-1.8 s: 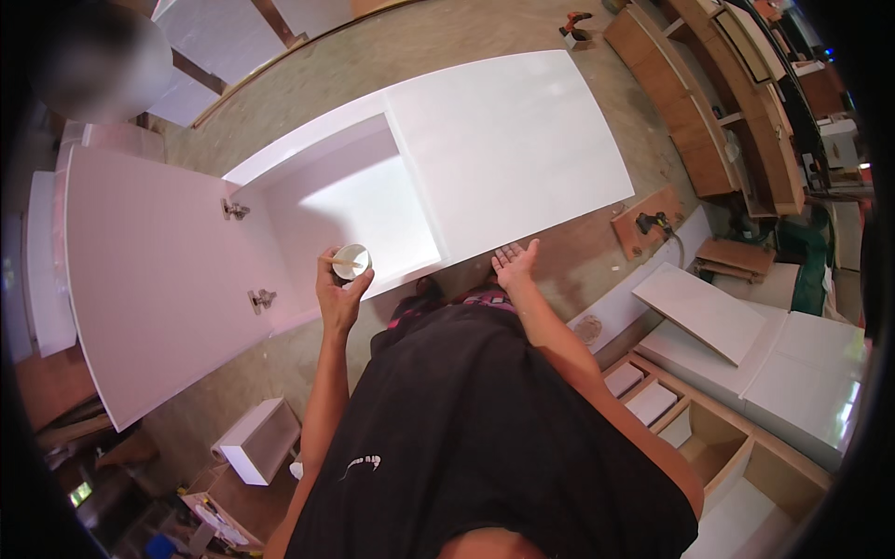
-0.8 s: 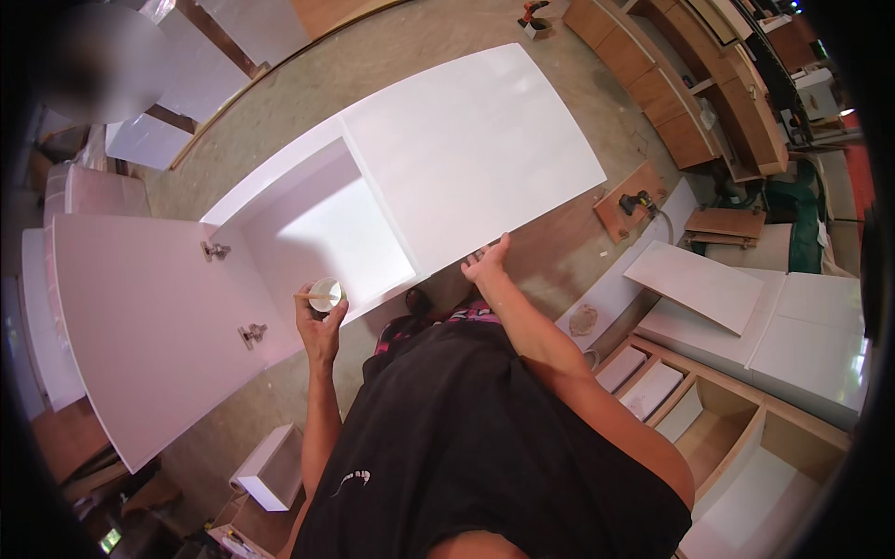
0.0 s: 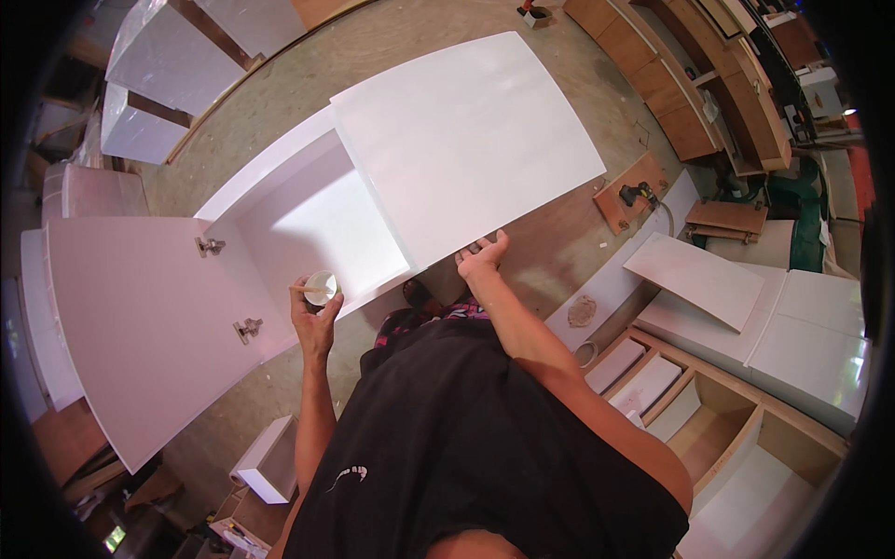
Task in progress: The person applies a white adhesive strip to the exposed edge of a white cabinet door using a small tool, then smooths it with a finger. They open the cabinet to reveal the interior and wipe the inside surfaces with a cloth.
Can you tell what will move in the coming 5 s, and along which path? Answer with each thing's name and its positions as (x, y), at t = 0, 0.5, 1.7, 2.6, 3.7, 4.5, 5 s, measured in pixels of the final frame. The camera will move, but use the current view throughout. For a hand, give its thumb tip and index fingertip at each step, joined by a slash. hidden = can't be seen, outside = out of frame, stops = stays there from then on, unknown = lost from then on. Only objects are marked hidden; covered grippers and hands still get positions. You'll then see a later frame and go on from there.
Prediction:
small cup with stir stick: (320, 288) (316, 288) (415, 242) (446, 233) (427, 251) (396, 260) (345, 251)
wide white cabinet door: (466, 144) (464, 140) (614, 60) (642, 57) (648, 52) (635, 52) (635, 52)
left hand: (338, 294)/(312, 275) (334, 293)/(306, 276) (447, 242)/(411, 227) (480, 237)/(444, 220) (459, 251)/(420, 239) (418, 259)/(383, 250) (354, 249)/(333, 244)
right hand: (502, 229)/(475, 232) (529, 226)/(488, 227) (684, 146)/(666, 142) (716, 136)/(703, 140) (695, 122)/(719, 128) (606, 173)/(604, 175) (534, 254)/(539, 256)

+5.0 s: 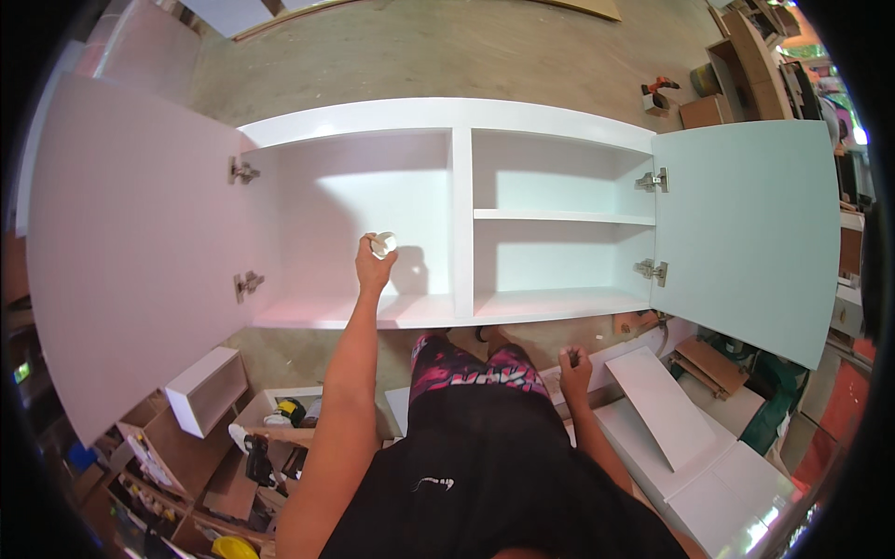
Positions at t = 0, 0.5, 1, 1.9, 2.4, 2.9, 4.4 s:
white cloth rag: (319, 485) (319, 485) (319, 485) (319, 485) (336, 481) (460, 376) (543, 218)
left hand: (395, 252)/(375, 235) (399, 248)/(381, 229) (391, 251)/(362, 240) (354, 468)/(358, 461) (330, 486)/(326, 481) (458, 381)/(447, 359) (540, 232)/(534, 219)
right hand: (563, 350)/(565, 353) (554, 347)/(555, 349) (549, 302)/(552, 309) (456, 369)/(456, 356) (391, 438)/(385, 420) (464, 340)/(447, 336) (568, 262)/(571, 218)

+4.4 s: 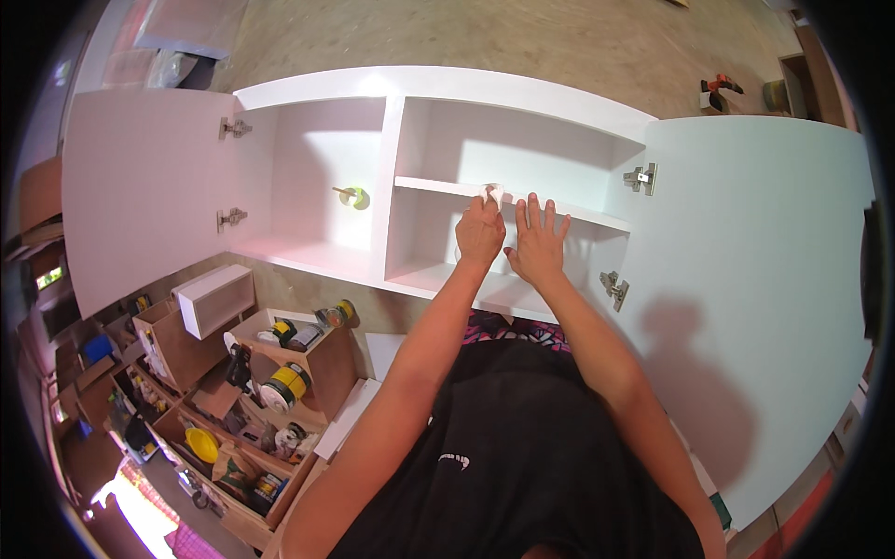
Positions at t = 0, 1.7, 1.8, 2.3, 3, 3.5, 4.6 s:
white cloth rag: (494, 197) (442, 189) (453, 188) (449, 235) (418, 251) stops
left hand: (486, 212)/(482, 197) (448, 198)/(444, 196) (449, 196)/(444, 193) (453, 235)/(451, 224) (420, 248)/(422, 234) stops
right hand: (511, 251)/(523, 203) (514, 256)/(525, 203) (513, 252)/(525, 200) (475, 199)/(484, 183) (461, 185)/(463, 182) (462, 184)/(462, 182) (452, 183)/(458, 183)

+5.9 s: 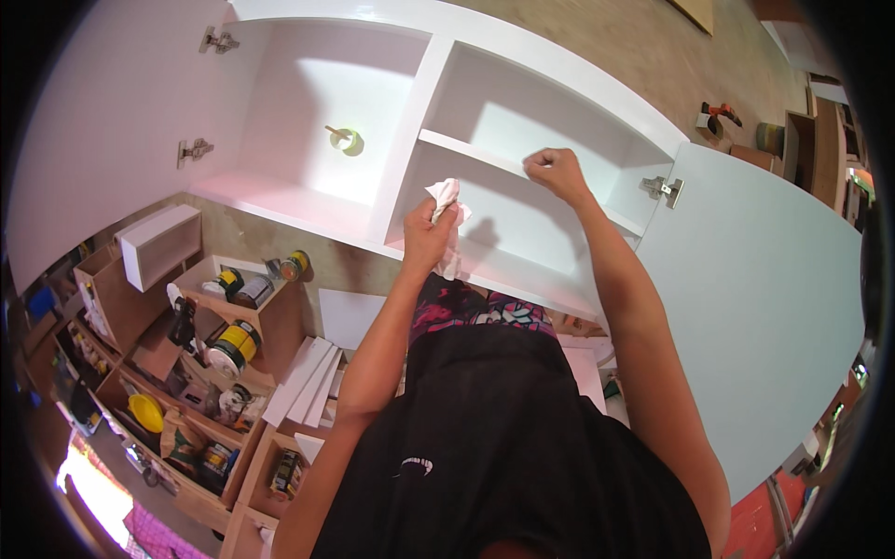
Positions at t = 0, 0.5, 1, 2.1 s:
right hand: (527, 165)/(528, 169) (510, 160)/(512, 161) stops

